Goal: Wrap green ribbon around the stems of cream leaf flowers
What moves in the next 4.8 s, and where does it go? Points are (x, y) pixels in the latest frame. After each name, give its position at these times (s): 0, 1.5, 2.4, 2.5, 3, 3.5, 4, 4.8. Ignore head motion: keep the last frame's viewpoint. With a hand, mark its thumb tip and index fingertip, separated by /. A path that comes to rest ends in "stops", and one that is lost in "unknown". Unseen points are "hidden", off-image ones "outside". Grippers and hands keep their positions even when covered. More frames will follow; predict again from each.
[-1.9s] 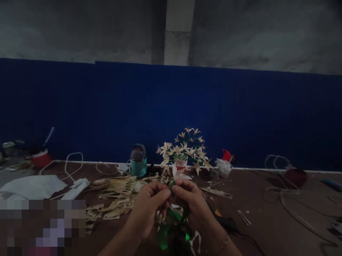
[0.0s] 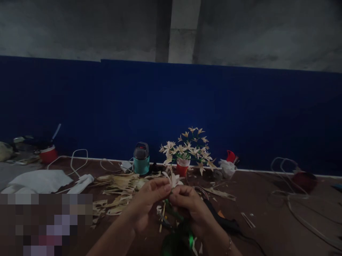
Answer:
cream leaf flower: (175, 181) (182, 175) (183, 178) (183, 177) (175, 180) (172, 178) (180, 192) (178, 189)
shiny green ribbon: (179, 233) (179, 225) (179, 228) (180, 227) (177, 221) (178, 218) (182, 230) (183, 230)
left hand: (173, 188)/(172, 189) (176, 194)/(172, 197) (176, 198)/(172, 206) (176, 195)/(173, 201) (172, 188)/(169, 189) (172, 189)/(167, 197) (181, 206)/(176, 207) (179, 204)/(172, 204)
right hand: (170, 196)/(175, 201) (177, 190)/(181, 188) (177, 195)/(180, 191) (177, 192)/(180, 189) (171, 190)/(172, 195) (177, 189)/(173, 186) (179, 203)/(179, 205) (176, 201)/(179, 202)

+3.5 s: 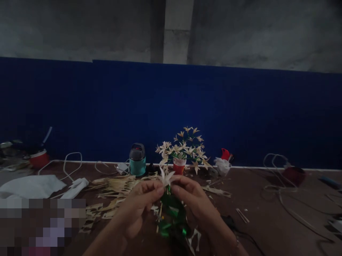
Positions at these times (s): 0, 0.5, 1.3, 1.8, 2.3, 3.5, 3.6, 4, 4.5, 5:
cream leaf flower: (167, 178) (174, 192) (173, 188) (172, 186) (172, 183) (167, 174) (166, 174) (165, 174) (173, 180) (176, 179)
shiny green ribbon: (173, 217) (176, 229) (177, 229) (175, 229) (172, 227) (173, 224) (174, 225) (174, 225) (174, 223) (172, 223)
left hand: (166, 189)/(162, 196) (175, 205)/(170, 206) (174, 203)/(167, 203) (173, 199)/(166, 202) (173, 201)/(165, 202) (169, 191)/(162, 194) (168, 190)/(161, 192) (168, 189)/(162, 193) (173, 198)/(166, 201) (173, 195)/(170, 200)
right hand: (172, 189)/(167, 185) (173, 202)/(174, 204) (171, 201)/(174, 201) (168, 196)/(172, 197) (170, 197)/(169, 194) (171, 184)/(169, 189) (170, 186)/(170, 192) (169, 189)/(168, 193) (172, 189)/(174, 193) (170, 184)/(174, 190)

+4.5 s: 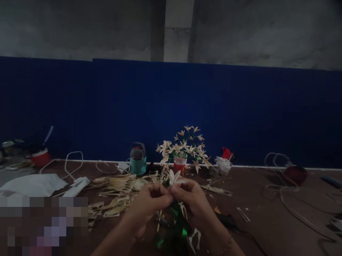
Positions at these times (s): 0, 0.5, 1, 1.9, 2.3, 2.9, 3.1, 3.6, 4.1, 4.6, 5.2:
cream leaf flower: (174, 179) (177, 178) (175, 177) (167, 169) (163, 168) (178, 185) (177, 187) (178, 181) (176, 181) (176, 182) (178, 186)
left hand: (174, 197)/(167, 200) (173, 194)/(171, 199) (174, 195)/(169, 201) (169, 189)/(166, 194) (165, 184)/(162, 189) (173, 207)/(168, 199) (173, 213)/(168, 203) (170, 196)/(168, 200) (172, 199)/(165, 200) (174, 203)/(168, 199) (175, 219)/(176, 209)
right hand: (173, 189)/(175, 192) (170, 183)/(174, 189) (172, 188)/(175, 190) (172, 186)/(174, 189) (170, 191)/(173, 194) (172, 198)/(171, 196) (170, 201)/(170, 199) (169, 190)/(172, 193) (170, 195)/(169, 191) (173, 192)/(173, 191) (174, 200)/(171, 197)

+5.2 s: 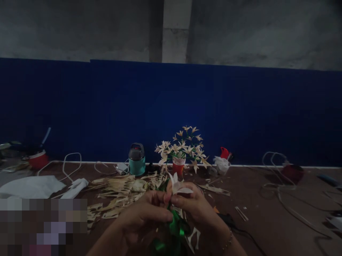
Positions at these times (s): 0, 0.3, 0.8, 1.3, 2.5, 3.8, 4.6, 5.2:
shiny green ribbon: (174, 228) (172, 225) (171, 225) (170, 222) (176, 225) (176, 221) (175, 224) (174, 221)
left hand: (172, 219)/(174, 210) (171, 207)/(163, 201) (171, 202)/(163, 203) (170, 198)/(166, 204) (173, 209)/(168, 209) (173, 208)/(169, 208) (172, 213)/(168, 213) (170, 214)/(166, 211)
right hand: (172, 200)/(169, 197) (170, 194)/(169, 194) (168, 190)/(170, 191) (171, 196)/(174, 194) (174, 205)/(173, 203) (173, 202)/(176, 200) (172, 208)/(176, 202) (175, 203)/(174, 201)

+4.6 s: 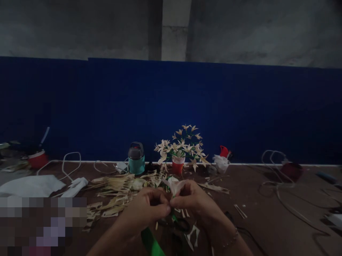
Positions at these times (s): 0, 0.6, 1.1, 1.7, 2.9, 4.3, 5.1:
cream leaf flower: (174, 187) (174, 187) (172, 179) (174, 182) (174, 181) stops
shiny green ribbon: (174, 222) (173, 218) (172, 214) (174, 213) (175, 217) (173, 218) (172, 219)
left hand: (171, 211)/(167, 211) (169, 212)/(165, 209) (169, 201)/(163, 201) (171, 202)/(164, 204) (167, 202)/(160, 210) (170, 208)/(165, 211) (171, 203)/(165, 208)
right hand: (171, 206)/(175, 200) (174, 202)/(173, 199) (167, 191)/(172, 191) (168, 194)/(175, 192) (168, 194)/(175, 195) stops

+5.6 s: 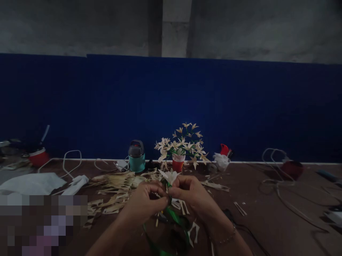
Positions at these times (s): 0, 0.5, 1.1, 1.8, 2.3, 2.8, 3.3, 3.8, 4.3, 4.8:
cream leaf flower: (170, 178) (169, 176) (169, 178) (171, 176) (171, 176) (174, 178) (175, 176) (180, 173) (188, 158) (226, 177)
shiny green ribbon: (173, 215) (173, 217) (174, 219) (172, 218) (172, 217) (171, 217) (171, 217) (168, 200) (154, 175) (186, 189)
left hand: (170, 200)/(169, 205) (169, 199)/(166, 201) (170, 202)/(163, 204) (172, 200)/(164, 204) (169, 202)/(163, 205) (170, 205)/(162, 205) (170, 202)/(165, 203) (149, 198)/(160, 199) (140, 193)/(145, 181) (184, 217)/(185, 203)
right hand: (168, 190)/(175, 194) (166, 188)/(175, 192) (166, 191)/(174, 193) (168, 187)/(175, 193) (167, 188)/(176, 192) (171, 193)/(173, 196) (174, 191)/(178, 196) (179, 185)/(181, 189) (185, 167)/(185, 170) (205, 177)/(201, 176)

